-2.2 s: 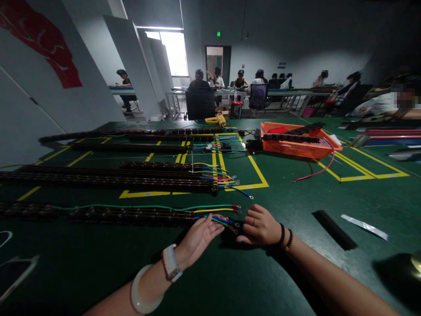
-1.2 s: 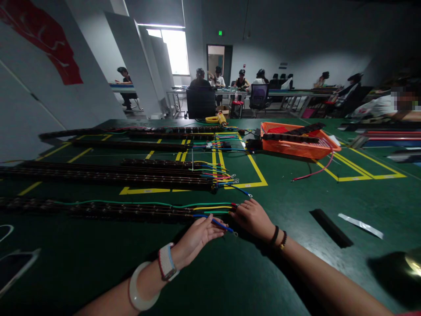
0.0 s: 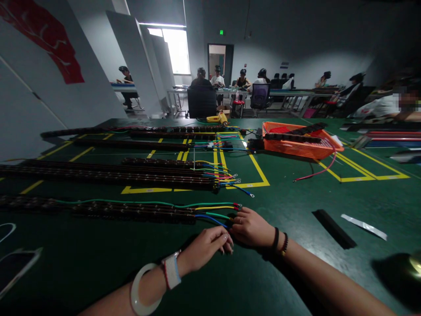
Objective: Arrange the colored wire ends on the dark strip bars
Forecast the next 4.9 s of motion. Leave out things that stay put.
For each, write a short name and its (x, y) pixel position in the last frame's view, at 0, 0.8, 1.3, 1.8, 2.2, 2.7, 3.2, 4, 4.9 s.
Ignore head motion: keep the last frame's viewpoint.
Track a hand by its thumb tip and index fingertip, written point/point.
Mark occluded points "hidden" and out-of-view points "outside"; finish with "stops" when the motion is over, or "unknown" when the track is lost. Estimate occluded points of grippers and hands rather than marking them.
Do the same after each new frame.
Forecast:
long green wire with red terminal: (199, 205) (195, 205) (194, 209) (191, 206) (188, 209) (192, 207) (193, 204) stops
yellow wire with red terminal: (217, 207) (210, 209) (206, 213) (204, 210) (200, 210) (216, 213) stops
short green wire with yellow terminal: (217, 215) (208, 213) (204, 215) (202, 213) (207, 214) (213, 214) (219, 215) stops
blue wire with ring terminal: (214, 220) (207, 216) (203, 217) (201, 215) (197, 214) (219, 210) (220, 208) (221, 212) (220, 212)
left hand: (230, 235)/(233, 246) (231, 238)/(233, 246) (225, 226)/(230, 235) (216, 212)/(228, 222) (211, 209)/(214, 211) (212, 204)/(218, 207) (212, 204)/(220, 207) stops
right hand: (231, 233)/(238, 235) (216, 218)/(215, 202) (213, 219)/(221, 218) (215, 213)/(220, 215) (213, 216)/(213, 215) (239, 214)/(238, 208) (235, 235)/(242, 240) (237, 197)/(243, 201) (239, 226)/(246, 235)

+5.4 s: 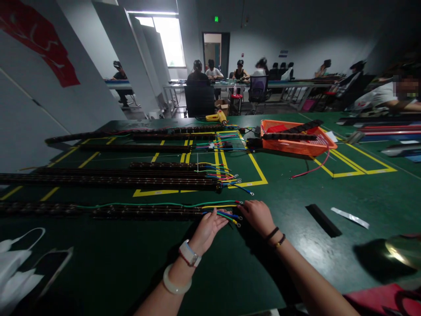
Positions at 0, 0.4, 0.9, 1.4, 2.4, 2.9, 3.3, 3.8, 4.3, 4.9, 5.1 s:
long green wire with red terminal: (201, 204) (201, 204) (201, 204) (201, 204) (201, 204) (201, 204) (201, 206) (200, 208) (198, 209) stops
yellow wire with red terminal: (220, 206) (221, 206) (221, 206) (221, 206) (221, 206) (221, 206) (212, 209) (210, 211) (208, 209) (217, 214) (220, 213)
short green wire with yellow terminal: (224, 216) (224, 216) (224, 216) (220, 212) (220, 213) (220, 213) (212, 212) hidden hidden hidden hidden
blue wire with ring terminal: (224, 213) (223, 213) (224, 213) (222, 221) (219, 220) (212, 216) (212, 216) (208, 217) (212, 217) (217, 218) (218, 217)
left hand: (217, 207)/(225, 212) (218, 207)/(224, 211) (219, 209)/(224, 211) (220, 216)/(225, 221) (241, 235)/(247, 258) (240, 233)/(244, 254) (240, 231)/(244, 253) (238, 229)/(243, 247) (217, 211)/(222, 211) (213, 210)/(220, 208) (213, 209)/(220, 205)
right hand: (240, 206)/(246, 212) (239, 209)/(248, 216) (235, 225)/(239, 232) (236, 214)/(242, 221) (236, 224)/(242, 234) (234, 214)/(240, 216) (218, 220)/(215, 204) (215, 220)/(224, 216) (218, 212)/(220, 214) (221, 213)/(227, 210) (220, 209)/(226, 222)

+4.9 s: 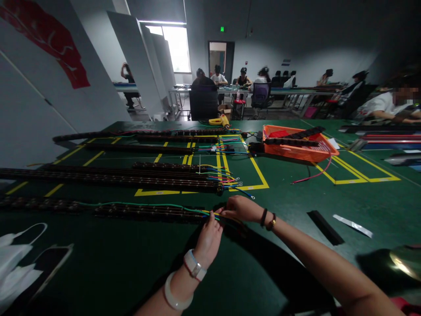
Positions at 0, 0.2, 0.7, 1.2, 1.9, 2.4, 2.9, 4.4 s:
long green wire with red terminal: (197, 212) (197, 211) (197, 212) (196, 210) (198, 211) (199, 210) (203, 207) (204, 204)
yellow wire with red terminal: (217, 216) (220, 215) (221, 218) (209, 212) (224, 218) (225, 220) (223, 217) (225, 214)
short green wire with yellow terminal: hidden hidden (219, 213) (221, 214) (225, 217) stops
blue wire with ring terminal: (217, 219) (219, 218) hidden hidden (227, 215) (227, 214) (226, 214) (222, 215)
right hand: (222, 215)/(228, 212) (221, 211)/(226, 225) (219, 216)/(225, 225) (225, 220)/(224, 215) (243, 236)/(243, 236) (237, 246)/(239, 253) (245, 213)/(248, 217) (244, 223)/(248, 230)

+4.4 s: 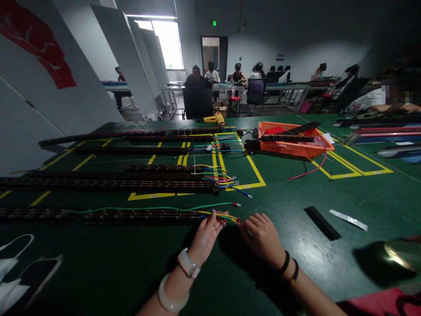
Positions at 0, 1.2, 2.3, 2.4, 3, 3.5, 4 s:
left hand: (216, 213)/(222, 212) (216, 213)/(222, 213) (217, 217)/(222, 221) (217, 216)/(222, 221) (231, 229)/(235, 246) (231, 228)/(233, 244) (233, 233)/(231, 245)
right hand: (240, 223)/(245, 231) (234, 225)/(243, 228) (233, 231)/(241, 233) (231, 235)/(240, 236) (232, 228)/(236, 233) (234, 223)/(242, 228) (235, 203)/(235, 201)

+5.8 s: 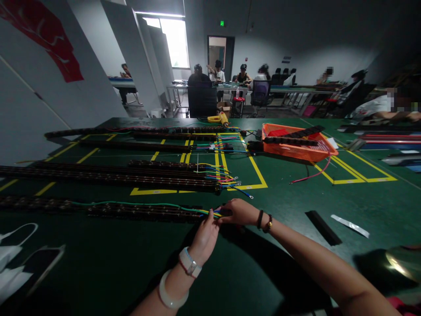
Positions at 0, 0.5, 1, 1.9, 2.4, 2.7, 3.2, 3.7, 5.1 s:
long green wire with red terminal: (196, 210) (195, 209) (195, 212) (198, 210) (197, 210) (198, 209) (201, 204) stops
yellow wire with red terminal: (214, 214) (207, 210) (208, 213) (225, 217) (224, 217) (224, 217) (224, 217) (223, 216) (219, 207)
right hand: (219, 221)/(226, 216) (223, 215)/(225, 215) (223, 223)/(219, 213) (242, 229)/(241, 225) (234, 241)/(238, 250) (241, 231)/(246, 240) (236, 198)/(242, 203) (235, 201)/(243, 207) (239, 206)/(246, 213)

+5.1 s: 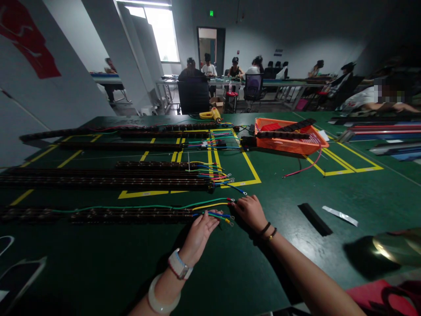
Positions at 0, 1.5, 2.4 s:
left hand: (210, 212)/(216, 212) (210, 213)/(215, 218) (214, 214)/(219, 221)
right hand: (233, 203)/(240, 210) (228, 212)/(236, 218) (227, 226)/(235, 230)

